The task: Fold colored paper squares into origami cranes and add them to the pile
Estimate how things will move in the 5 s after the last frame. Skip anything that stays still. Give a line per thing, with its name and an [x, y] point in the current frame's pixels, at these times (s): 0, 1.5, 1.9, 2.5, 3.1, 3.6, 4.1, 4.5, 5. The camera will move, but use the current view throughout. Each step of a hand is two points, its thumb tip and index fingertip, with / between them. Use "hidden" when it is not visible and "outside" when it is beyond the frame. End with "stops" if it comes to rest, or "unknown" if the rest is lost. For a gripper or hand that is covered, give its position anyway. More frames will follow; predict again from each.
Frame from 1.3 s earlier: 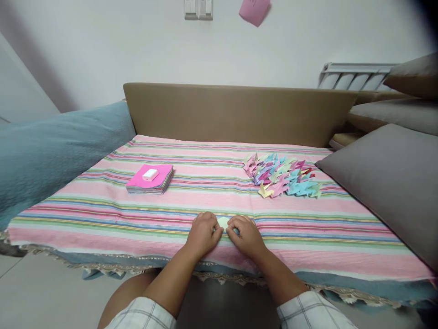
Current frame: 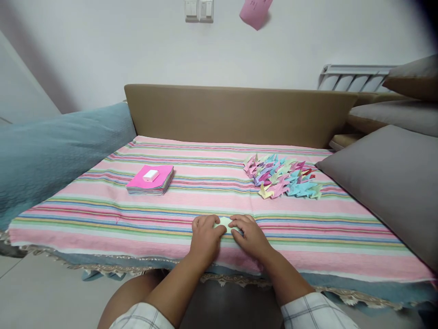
left hand: [222, 231]/[225, 232] [221, 232]/[229, 225] [223, 235]/[225, 230] [222, 229]/[221, 233] [220, 229]/[220, 227] [219, 231]/[229, 231] [218, 229]/[224, 225] stops
right hand: [234, 230]/[228, 227] [233, 236]/[229, 231] [232, 233]/[232, 232] [230, 230]/[231, 233] [230, 227]/[232, 229] [230, 221]/[226, 216] [226, 223]/[224, 220] [227, 224]/[226, 226] [229, 227]/[226, 225]

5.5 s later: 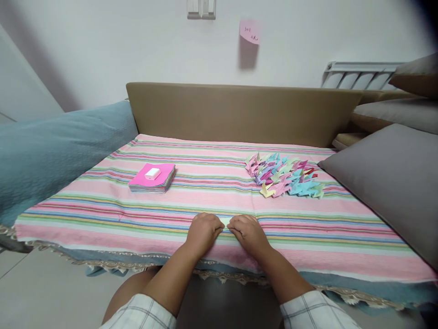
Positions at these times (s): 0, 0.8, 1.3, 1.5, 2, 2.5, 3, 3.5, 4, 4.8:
light green origami paper: [226, 224] [228, 224] [229, 223] [222, 223] [222, 224] [228, 214] [230, 221] [229, 222] [229, 225] [232, 233]
left hand: [222, 229]/[224, 231] [220, 238]/[228, 231] [221, 238]/[228, 230] [217, 239]/[225, 230] [215, 222]/[219, 219] [221, 217]/[223, 209] [230, 219]/[227, 221] [233, 223]/[226, 221] [233, 225]/[230, 222] [237, 230]/[233, 232]
right hand: [229, 227]/[227, 229] [240, 239]/[228, 230] [241, 233]/[234, 225] [230, 242]/[223, 228] [231, 236]/[223, 230] [233, 228]/[237, 217] [233, 222]/[235, 214] [232, 225]/[232, 225] [233, 224]/[235, 220] [234, 222]/[236, 229]

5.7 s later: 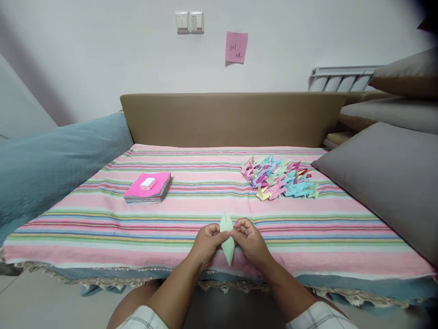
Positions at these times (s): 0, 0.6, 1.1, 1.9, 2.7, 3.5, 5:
light green origami paper: [227, 238] [230, 235] [231, 235] [231, 236] [230, 235] [227, 237] [232, 245]
left hand: [231, 233]/[227, 236] [228, 234]/[227, 229] [228, 236]/[226, 229] [228, 232]/[227, 231] [229, 230]/[225, 232] [227, 227]/[223, 232] [237, 243]/[229, 244]

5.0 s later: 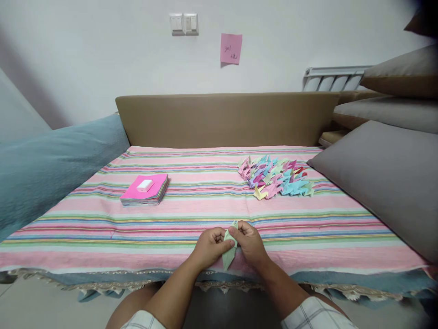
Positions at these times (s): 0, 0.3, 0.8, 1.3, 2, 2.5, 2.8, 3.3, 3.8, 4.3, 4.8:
light green origami paper: [230, 245] [231, 248] [225, 236] [225, 234] [223, 230] [223, 235] [225, 235] [226, 232] [226, 224] stops
left hand: [235, 242]/[227, 243] [235, 242]/[228, 246] [221, 223]/[220, 235] [223, 228]/[212, 228] [223, 230]/[223, 224] [221, 226]/[214, 225] [223, 229]/[219, 228] [223, 234]/[224, 226] [225, 236]/[224, 227] [224, 232]/[223, 229] [223, 229]/[221, 233]
right hand: [230, 228]/[234, 235] [231, 226]/[237, 237] [229, 229]/[231, 222] [229, 228]/[230, 221] [228, 230]/[221, 226] [228, 232]/[224, 226] [229, 230]/[226, 225] [232, 227]/[228, 224] [230, 234]/[227, 230] [230, 230]/[228, 230] [229, 229]/[230, 233]

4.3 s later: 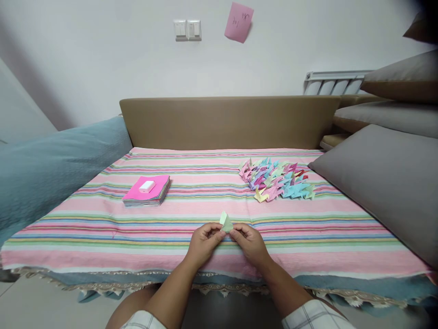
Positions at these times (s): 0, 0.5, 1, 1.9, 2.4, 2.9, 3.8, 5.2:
left hand: [225, 233]/[224, 231] [224, 231]/[221, 235] [224, 229]/[219, 232] [223, 229]/[215, 230] [221, 227]/[219, 227] [226, 235]/[222, 228] [221, 228]/[217, 225] [224, 230]/[222, 231]

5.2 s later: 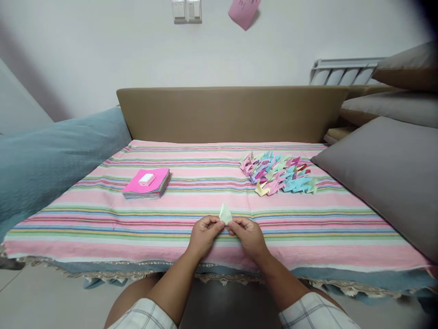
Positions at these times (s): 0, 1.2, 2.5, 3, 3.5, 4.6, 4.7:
left hand: [224, 223]/[222, 224] [224, 221]/[218, 223] [225, 223]/[225, 225] [220, 221]/[218, 224] [225, 225]/[226, 222] [230, 229]/[225, 226] [231, 229]/[225, 227]

